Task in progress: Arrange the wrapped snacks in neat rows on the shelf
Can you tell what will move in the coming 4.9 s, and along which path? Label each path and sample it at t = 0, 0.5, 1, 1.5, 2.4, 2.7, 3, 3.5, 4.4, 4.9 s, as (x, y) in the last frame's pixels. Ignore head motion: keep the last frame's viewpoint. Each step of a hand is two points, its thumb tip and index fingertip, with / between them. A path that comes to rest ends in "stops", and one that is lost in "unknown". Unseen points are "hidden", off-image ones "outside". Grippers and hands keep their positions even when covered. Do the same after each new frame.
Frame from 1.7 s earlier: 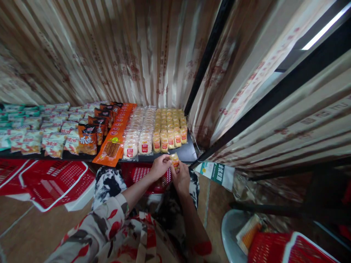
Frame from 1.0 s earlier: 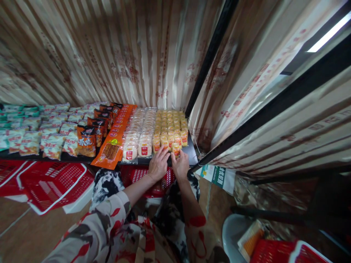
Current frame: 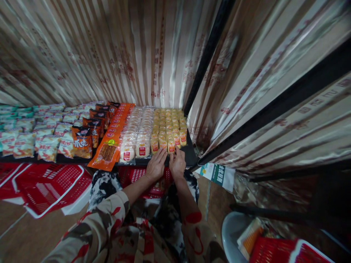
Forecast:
left hand: (162, 164)/(168, 153) (164, 162)/(170, 151) (169, 155)/(172, 144) (169, 154)/(173, 144) (172, 153)/(170, 142) (173, 152)/(171, 140) (172, 152)/(172, 141) (173, 154)/(176, 144) stops
right hand: (173, 153)/(175, 146) (172, 152)/(174, 146) (180, 150)/(179, 145) (183, 137)/(188, 131) (183, 137)/(187, 132) (184, 136)/(189, 132) (183, 137)/(187, 132) (178, 137)/(188, 132) stops

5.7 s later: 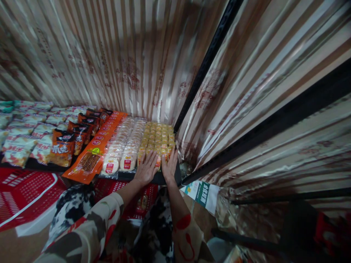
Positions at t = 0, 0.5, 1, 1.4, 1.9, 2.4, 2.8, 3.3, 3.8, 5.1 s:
left hand: (158, 168)/(159, 156) (157, 168)/(156, 155) (149, 185)/(153, 173) (150, 183)/(152, 171) (149, 184)/(152, 171) (149, 184)/(152, 172) (149, 184)/(152, 171) (149, 184)/(152, 172) (149, 184)/(152, 172) (152, 184)/(154, 172)
right hand: (164, 156)/(174, 149) (159, 158)/(170, 150) (161, 158)/(171, 150) (159, 158)/(170, 150) (160, 158)/(171, 150) (163, 158)/(172, 151) (169, 159)/(169, 153) (167, 158)/(172, 153) (172, 159)/(171, 157) (173, 159)/(176, 153)

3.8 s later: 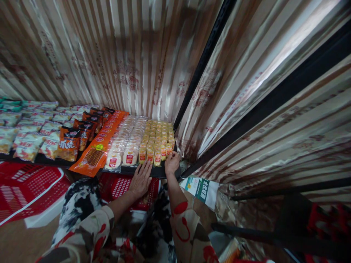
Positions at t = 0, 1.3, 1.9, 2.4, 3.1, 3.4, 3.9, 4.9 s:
left hand: (150, 177)/(153, 166) (153, 177)/(155, 166) (164, 166)/(166, 156) (164, 166)/(165, 155) (158, 172)/(161, 162) (157, 171)/(158, 160) (158, 174)/(160, 163) unknown
right hand: (172, 154)/(171, 153) (173, 153)/(175, 149) (173, 144)/(175, 140) (173, 143)/(176, 140) (165, 162)/(165, 155) (162, 162)/(163, 155) (161, 164)/(161, 156) unknown

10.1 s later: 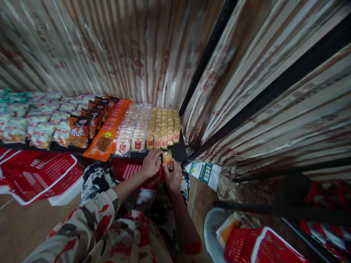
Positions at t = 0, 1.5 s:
small yellow wrapped cake with red label: (168, 159) (172, 143)
right hand: (165, 163)/(170, 159) (172, 147)/(173, 145)

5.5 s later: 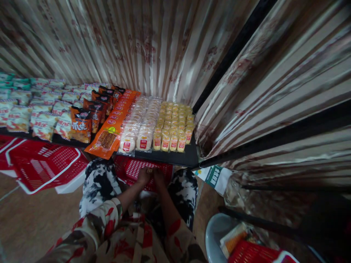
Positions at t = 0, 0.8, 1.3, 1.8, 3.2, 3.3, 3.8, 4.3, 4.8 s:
small yellow wrapped cake with red label: (150, 171) (150, 174) (151, 173) (152, 174) (191, 151) (192, 150) (194, 143) (190, 141) (189, 140)
left hand: (152, 173)/(152, 172) (150, 165)/(149, 172) (150, 164)/(149, 170) (153, 164)/(151, 171) (175, 158)/(184, 150) (176, 157)/(184, 150) stops

